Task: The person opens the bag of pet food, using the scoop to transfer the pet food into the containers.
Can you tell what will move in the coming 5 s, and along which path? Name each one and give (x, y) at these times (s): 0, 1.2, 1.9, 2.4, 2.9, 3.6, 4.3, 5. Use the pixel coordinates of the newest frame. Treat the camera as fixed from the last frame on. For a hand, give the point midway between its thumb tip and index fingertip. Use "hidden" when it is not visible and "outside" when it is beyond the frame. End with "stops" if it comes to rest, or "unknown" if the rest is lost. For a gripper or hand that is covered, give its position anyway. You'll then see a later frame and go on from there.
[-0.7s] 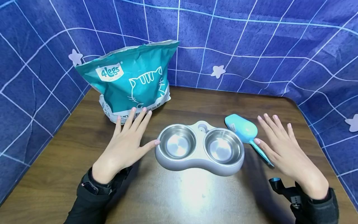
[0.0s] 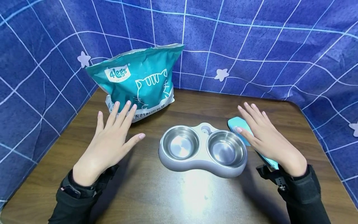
left hand: (135, 119) (124, 89) (113, 61) (109, 48) (116, 51) (123, 50) (128, 51) (125, 48)
right hand: (234, 118) (189, 80) (173, 62) (168, 50) (168, 52) (135, 57) (132, 55) (138, 60)

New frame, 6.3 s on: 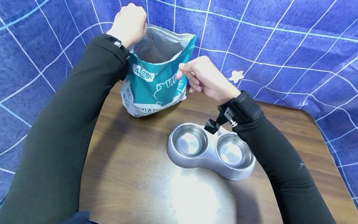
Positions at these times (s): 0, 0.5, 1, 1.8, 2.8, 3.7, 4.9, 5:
teal pet food bag: (156, 75) (156, 74) (157, 74) (160, 78) (170, 87) (172, 96) (176, 100) (176, 100)
left hand: (138, 23) (130, 48) (120, 59) (125, 69) (138, 92) (141, 106) (147, 109) (146, 109)
right hand: (176, 72) (198, 52) (190, 48) (196, 56) (207, 71) (213, 84) (257, 114) (262, 119)

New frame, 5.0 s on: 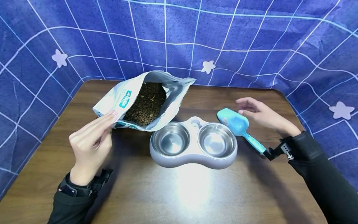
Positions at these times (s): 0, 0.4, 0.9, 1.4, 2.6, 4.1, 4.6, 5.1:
light blue plastic scoop: (238, 126) (238, 126) (238, 126) (238, 126) (247, 109) (202, 94) (181, 93) (179, 91)
right hand: (234, 107) (247, 121) (250, 138) (247, 145) (260, 119) (223, 93) (197, 88) (191, 85)

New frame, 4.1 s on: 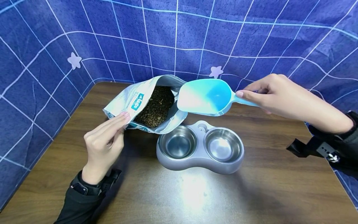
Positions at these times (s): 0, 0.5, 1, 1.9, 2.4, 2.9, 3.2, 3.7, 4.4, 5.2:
light blue plastic scoop: (213, 98) (192, 97) (191, 94) (182, 92) (174, 93) (167, 97) (166, 99) (164, 103) (161, 106) (155, 110)
right hand: (233, 98) (207, 92) (202, 89) (193, 86) (183, 89) (175, 94) (172, 95) (168, 100) (166, 102) (162, 104)

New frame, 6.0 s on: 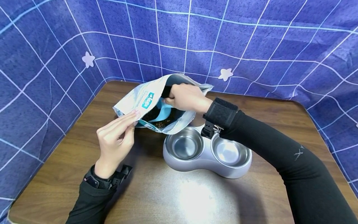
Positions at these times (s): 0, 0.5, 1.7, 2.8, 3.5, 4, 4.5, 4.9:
teal pet food bag: (157, 105) (158, 105) (158, 103) (156, 101) (156, 101) (155, 100) (154, 97) (155, 97)
light blue plastic scoop: (159, 110) (158, 109) (165, 101) (172, 94) (177, 91) (182, 88) (189, 88) (197, 89)
left hand: (132, 117) (132, 116) (132, 115) (129, 110) (128, 111) (127, 110) (127, 107) (128, 106)
right hand: (167, 104) (166, 103) (184, 99) (197, 96) (202, 94) (210, 90) (218, 91) (226, 92)

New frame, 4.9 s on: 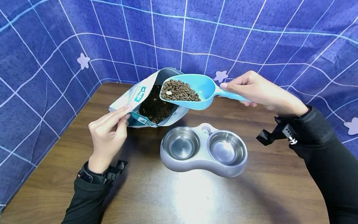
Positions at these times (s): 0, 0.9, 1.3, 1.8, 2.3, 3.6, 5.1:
light blue plastic scoop: (195, 91) (232, 105) (242, 110) (250, 125) (257, 137) (255, 147) (258, 146)
right hand: (225, 94) (256, 108) (265, 114) (271, 130) (277, 141) (275, 149) (276, 145)

